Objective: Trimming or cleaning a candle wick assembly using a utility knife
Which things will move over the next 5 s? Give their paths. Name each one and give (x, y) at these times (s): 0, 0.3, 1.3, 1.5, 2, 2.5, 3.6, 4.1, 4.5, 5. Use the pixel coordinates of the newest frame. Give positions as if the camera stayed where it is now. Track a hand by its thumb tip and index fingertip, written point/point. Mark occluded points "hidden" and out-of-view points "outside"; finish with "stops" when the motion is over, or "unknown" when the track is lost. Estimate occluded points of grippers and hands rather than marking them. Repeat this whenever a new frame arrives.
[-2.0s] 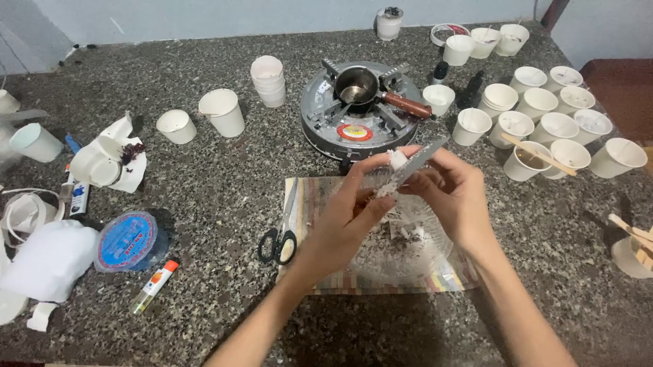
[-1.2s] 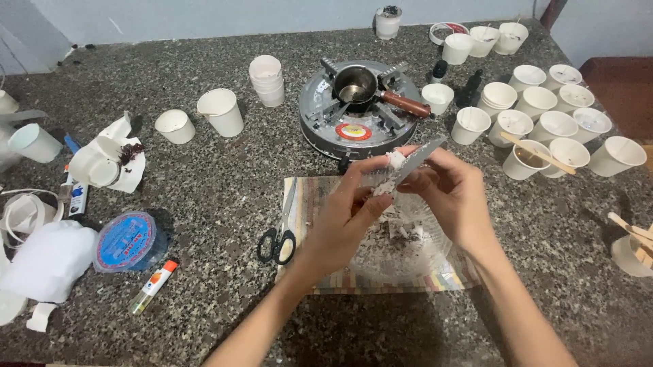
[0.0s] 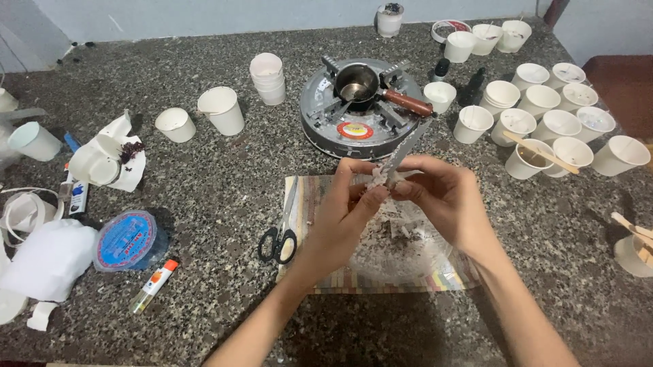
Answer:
knife with yellow handle: (385, 180) (388, 190) (385, 180) (387, 188) (386, 186) (384, 179) (363, 225) (364, 221) (369, 206) (371, 200)
small white wax piece: (385, 175) (400, 160) (392, 177) (399, 159) (397, 160) (392, 176) (408, 178) (424, 165) (423, 158) (423, 156)
left hand: (380, 185)/(378, 175) (392, 195)/(390, 156) (381, 187)/(383, 167) (390, 193)/(392, 162) (385, 188)/(391, 163) (381, 184)/(383, 171) (379, 201)/(394, 201) (382, 208)/(398, 200) (376, 188)/(394, 198) (372, 180)/(398, 194)
right hand: (397, 183)/(387, 168) (407, 170)/(401, 146) (395, 179)/(390, 161) (405, 169)/(400, 150) (405, 172)/(399, 155) (395, 178)/(390, 162) (404, 182)/(409, 183) (422, 171)/(423, 169) (426, 159)/(422, 155) (431, 155)/(423, 152)

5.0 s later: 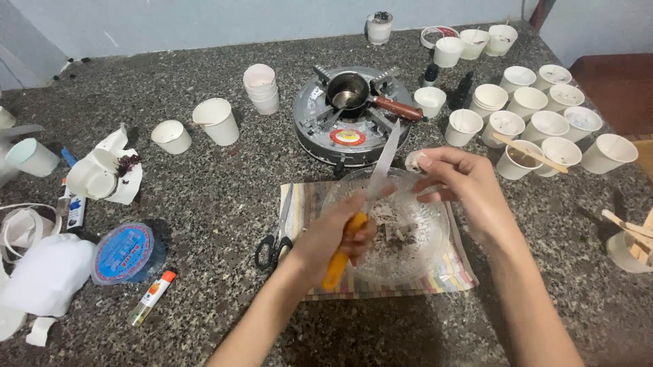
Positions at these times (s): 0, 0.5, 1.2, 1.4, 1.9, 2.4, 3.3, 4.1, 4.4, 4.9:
knife with yellow handle: (364, 207) (386, 197) (385, 198) (381, 194) (378, 188) (386, 194) (379, 189) (386, 193) stops
small white wax piece: (414, 162) (397, 171) (395, 169) (394, 168) (393, 176) (397, 166) (391, 181) (396, 165) stops
left hand: (364, 188)/(391, 201) (389, 204)/(378, 175) (384, 210)/(380, 174) (380, 203)/(381, 170) (375, 194)/(383, 172) (382, 203)/(386, 170) (374, 194)/(379, 184) (380, 204)/(384, 168) stops
right hand: (422, 161)/(414, 158) (406, 180)/(389, 171) (403, 175)/(388, 163) (396, 174)/(384, 170) (394, 182)/(387, 173) (403, 176)/(395, 163) (387, 183)/(382, 171) (404, 172)/(396, 159) (402, 175)/(396, 163) (405, 175)/(394, 167)

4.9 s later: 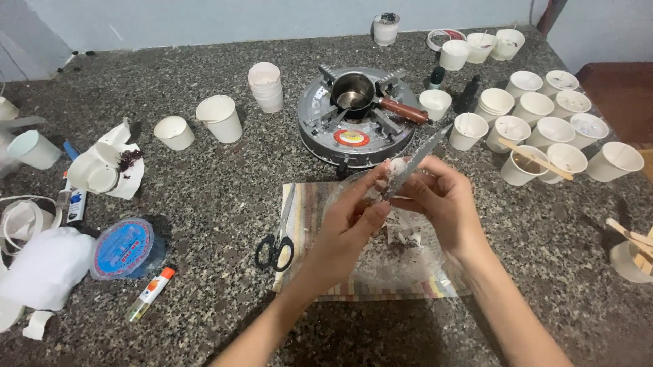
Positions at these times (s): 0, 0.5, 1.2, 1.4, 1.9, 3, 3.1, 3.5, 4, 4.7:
knife with yellow handle: (387, 196) (385, 192) (390, 196) (381, 185) (380, 191) (401, 210) (400, 211) (400, 216) (397, 207) (387, 191)
small white wax piece: (398, 167) (393, 171) (403, 167) (390, 190) hidden hidden hidden hidden hidden hidden
left hand: (382, 202)/(386, 167) (378, 198)/(379, 165) (387, 204)/(381, 173) (376, 194)/(376, 169) (375, 197)/(383, 179) (404, 218)/(410, 179) (404, 221)/(408, 178) (403, 225)/(411, 185) (401, 216)/(408, 182) (381, 199)/(390, 171)
right hand: (408, 176)/(397, 168) (409, 179)/(389, 179) (416, 178)/(401, 175) (396, 195)/(385, 185) (410, 194)/(400, 162) (447, 150)/(398, 138) (463, 152)/(396, 143) (481, 141)/(404, 144) (458, 147)/(393, 146) (392, 178)/(390, 177)

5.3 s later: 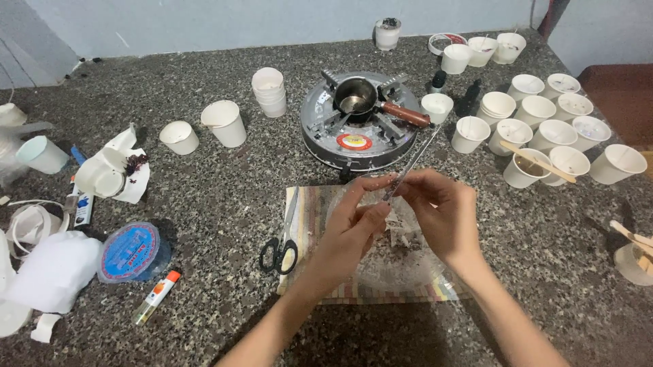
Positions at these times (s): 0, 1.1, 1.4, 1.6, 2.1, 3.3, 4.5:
knife with yellow handle: (389, 195) (376, 185) (381, 181) (381, 180) (382, 184) (387, 195) (389, 199)
white wax chunk: hidden hidden hidden hidden (407, 168) (404, 187) (412, 177)
left hand: (382, 200)/(396, 180) (370, 189)/(381, 163) (373, 188)/(386, 160) (375, 187)/(388, 157) (377, 198)/(387, 165) (381, 204)/(395, 184) (387, 209)/(397, 179)
right hand: (401, 184)/(392, 183) (384, 218)/(379, 205) (367, 220)/(373, 214) (358, 226)/(370, 213) (403, 182)/(396, 162) (391, 205)/(401, 191) (413, 187)/(408, 161)

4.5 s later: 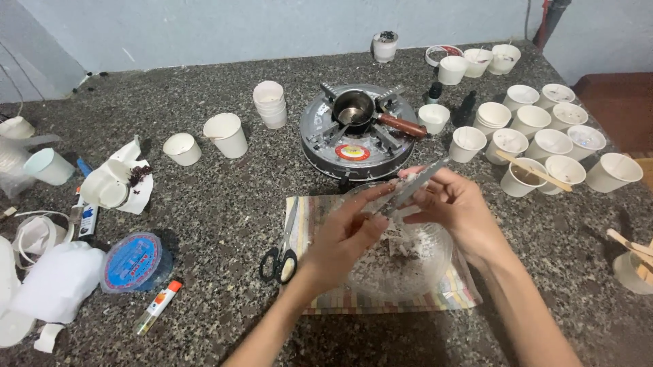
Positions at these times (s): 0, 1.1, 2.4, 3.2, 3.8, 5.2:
knife with yellow handle: (386, 209) (396, 222) (389, 214) (383, 209) (395, 219) (384, 212)
white wax chunk: (408, 188) (409, 194) (405, 185) (395, 194) (408, 185) (395, 196)
left hand: (383, 219)/(393, 189) (396, 232)/(396, 187) (388, 223)/(391, 183) (384, 216)/(385, 194) (395, 228)/(393, 188) (385, 218)/(386, 197)
right hand: (409, 197)/(404, 172) (422, 181)/(396, 186) (420, 195)/(397, 181) (410, 198)/(394, 181) (420, 190)/(403, 183) (413, 203)/(400, 174)

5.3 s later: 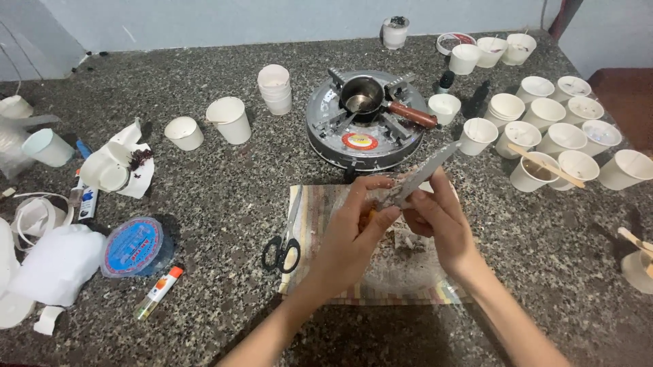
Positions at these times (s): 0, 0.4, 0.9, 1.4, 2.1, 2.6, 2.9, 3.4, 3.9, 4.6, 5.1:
knife with yellow handle: (394, 201) (395, 198) (403, 208) (401, 206) (396, 200) (391, 191) (403, 205) (406, 210) (404, 207) (396, 201) (395, 200)
white wax chunk: (403, 187) (402, 187) (419, 177) (413, 182) (410, 181) (399, 194) (418, 177) (421, 177) (415, 181) (402, 190) (405, 195)
left hand: (396, 208)/(396, 189) (394, 207)/(394, 186) (403, 217)/(403, 178) (399, 213)/(402, 182) (399, 210)/(402, 183) (388, 200)/(393, 186) (402, 216)/(405, 178) (405, 219)/(404, 175) (402, 216)/(404, 181) (397, 209)/(397, 191) (393, 207)/(400, 192)
right hand: (419, 193)/(406, 162) (418, 194)/(406, 187) (437, 186)/(418, 170) (433, 192)/(416, 167) (431, 183)/(417, 184) (414, 194)/(403, 188) (436, 179)/(424, 167) (439, 182)/(422, 174) (435, 191)/(421, 172) (419, 200)/(416, 192) (412, 205)/(412, 192)

